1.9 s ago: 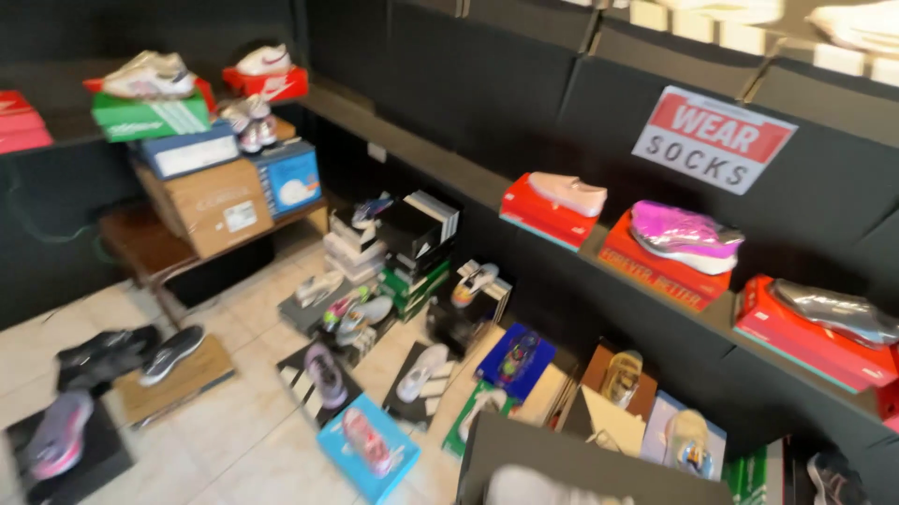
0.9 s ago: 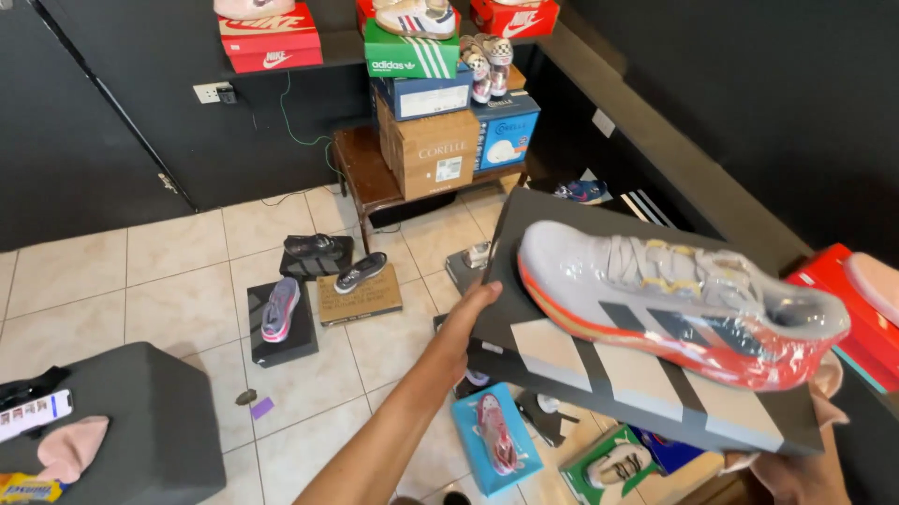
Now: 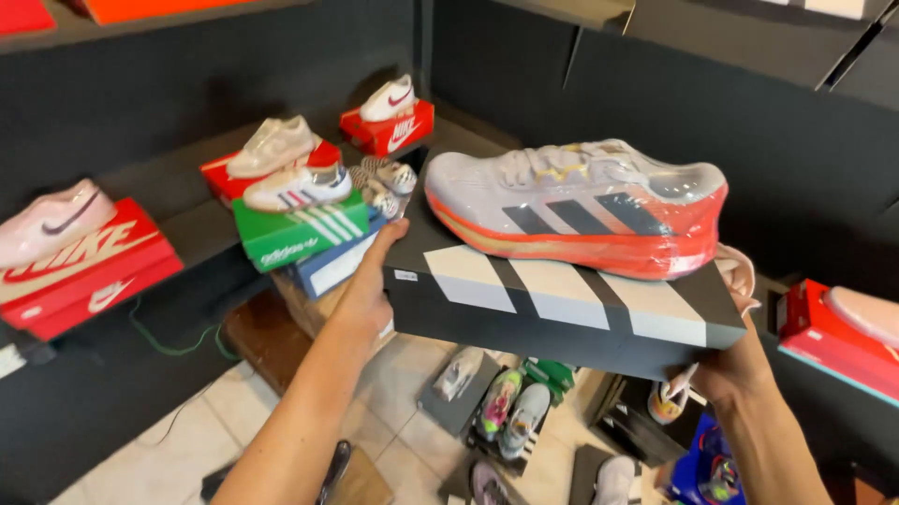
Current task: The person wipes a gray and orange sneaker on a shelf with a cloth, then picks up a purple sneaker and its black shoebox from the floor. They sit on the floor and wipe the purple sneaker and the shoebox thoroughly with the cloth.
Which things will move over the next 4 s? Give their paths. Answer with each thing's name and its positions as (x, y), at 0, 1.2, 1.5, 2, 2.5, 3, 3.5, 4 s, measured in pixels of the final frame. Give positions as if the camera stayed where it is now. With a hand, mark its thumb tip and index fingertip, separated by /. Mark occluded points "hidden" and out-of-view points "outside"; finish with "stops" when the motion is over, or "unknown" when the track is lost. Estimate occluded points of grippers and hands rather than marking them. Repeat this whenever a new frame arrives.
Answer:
gray and orange sneaker: (576, 210) outside outside outside outside outside outside outside
black shoebox with white stripes: (562, 295) outside outside outside outside outside outside outside
pale pink cloth: (733, 281) outside outside outside outside outside outside outside
left hand: (399, 214)/(410, 234) outside outside outside outside outside outside outside
right hand: (722, 274)/(697, 273) outside outside outside outside outside outside outside

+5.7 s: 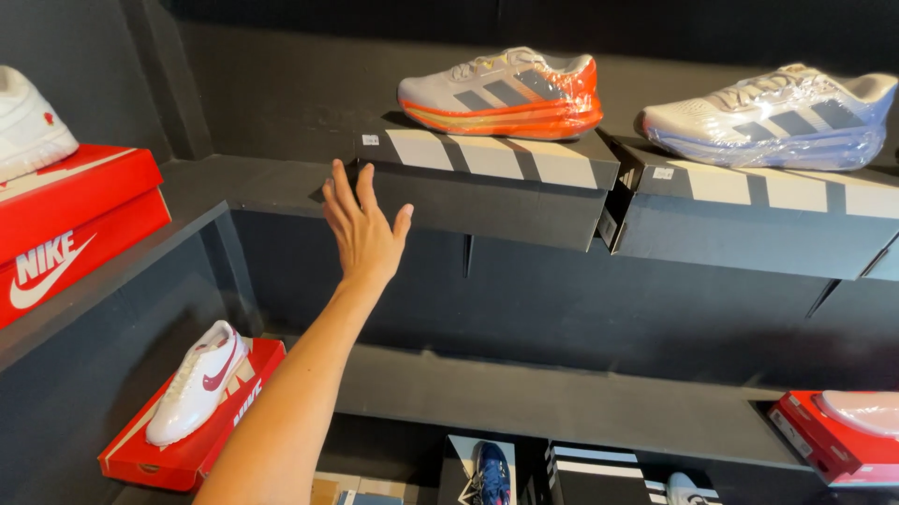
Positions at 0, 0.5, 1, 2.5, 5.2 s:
pale pink cloth: hidden hidden (641, 474) (568, 290) hidden
left hand: (409, 207)/(368, 163) (382, 156)/(363, 119) (388, 144)/(386, 136) (387, 138)/(384, 135) unknown

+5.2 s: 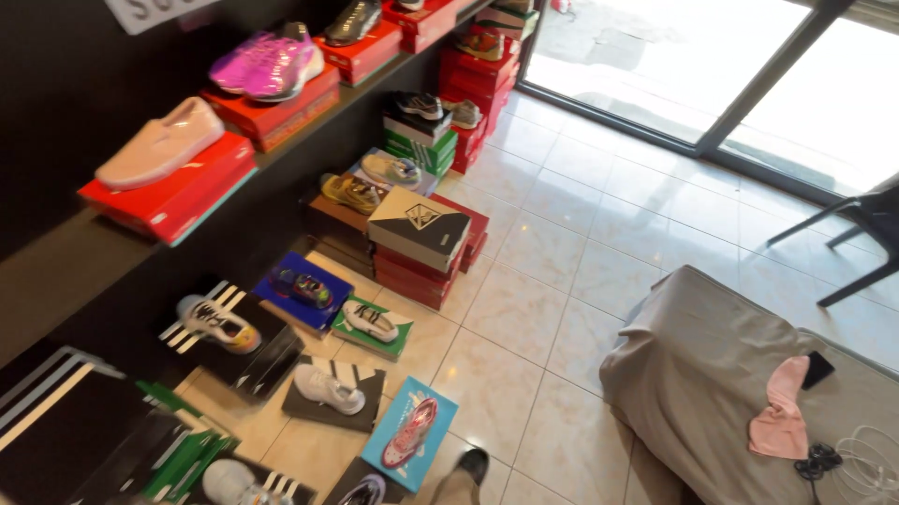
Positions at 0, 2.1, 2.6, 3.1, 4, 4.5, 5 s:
pale pink cloth: hidden (507, 408) (454, 426) (405, 442) (265, 486) outside (344, 474)
purple sneaker: (362, 492) (362, 492) (362, 492) (362, 492) (362, 492) outside (296, 487)
black shoebox with white stripes: (351, 484) (351, 484) (351, 484) (351, 484) (351, 484) outside outside

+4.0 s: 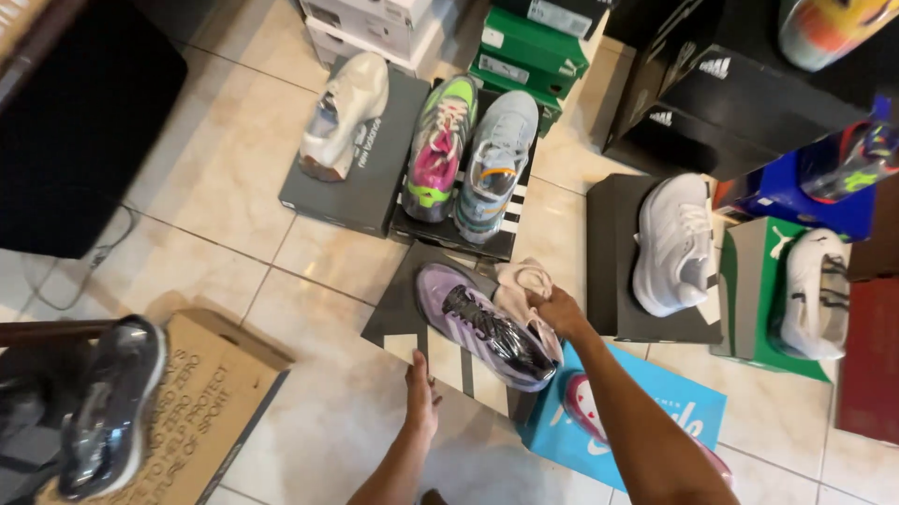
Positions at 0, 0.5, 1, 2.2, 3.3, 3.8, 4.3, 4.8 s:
pale pink cloth: (524, 295) (506, 334) outside hidden outside outside hidden hidden
purple sneaker: (485, 325) (469, 362) outside hidden outside outside hidden hidden
black shoebox with white stripes: (442, 344) (434, 372) outside hidden outside hidden hidden hidden
left hand: (416, 356)/(424, 360) (399, 374)/(411, 366) outside outside outside outside unknown
right hand: (530, 294)/(535, 295) (511, 341)/(519, 350) outside unknown

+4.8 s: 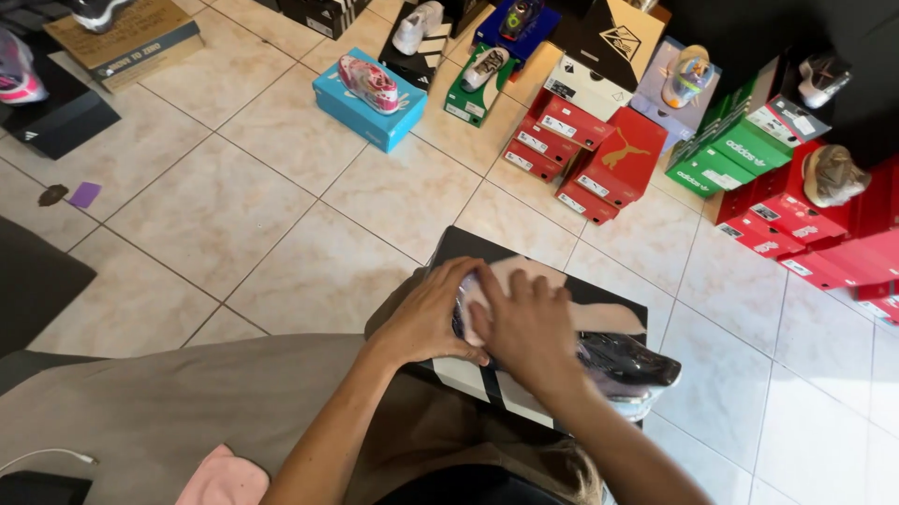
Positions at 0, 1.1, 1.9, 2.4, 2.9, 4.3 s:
pale pink cloth: (531, 288) (487, 277) (573, 253) (611, 299) (679, 277) (544, 260)
purple sneaker: (576, 351) (557, 294) (572, 263) (574, 252) (565, 264) (587, 264)
left hand: (480, 364)/(477, 262) (476, 328)/(469, 261) (516, 292)/(512, 225) (517, 286)/(510, 221) (510, 293)/(510, 222) (502, 287)/(492, 196)
right hand: (475, 304)/(485, 267) (451, 290)/(456, 243) (540, 261)/(568, 220) (564, 335)/(593, 308) (627, 319)/(673, 281) (487, 226)/(502, 215)

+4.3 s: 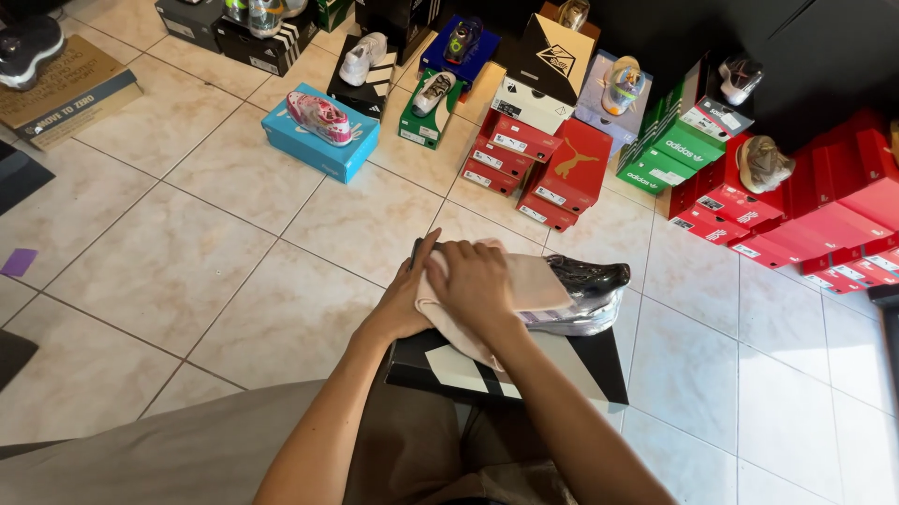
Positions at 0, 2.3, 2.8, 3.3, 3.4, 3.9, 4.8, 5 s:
pale pink cloth: (492, 292) (506, 282) (501, 324) (554, 326) (477, 305) (490, 381) (484, 366) (550, 331)
purple sneaker: (534, 292) (485, 206) (456, 211) (475, 220) (488, 207) (464, 218) (485, 221) (482, 223)
left hand: (454, 324)/(434, 234) (446, 244)/(492, 239) (413, 240)/(454, 215) (422, 232)/(483, 228) (440, 261)/(487, 253) (418, 237)/(475, 222) (434, 244)/(483, 233) (433, 242)/(483, 230)
right hand: (432, 265)/(446, 251) (496, 300)/(537, 263) (495, 335)/(491, 323) (485, 334)/(523, 292) (467, 334)/(506, 284) (508, 399)/(523, 321) (506, 377)/(509, 307) (545, 343)/(587, 301)

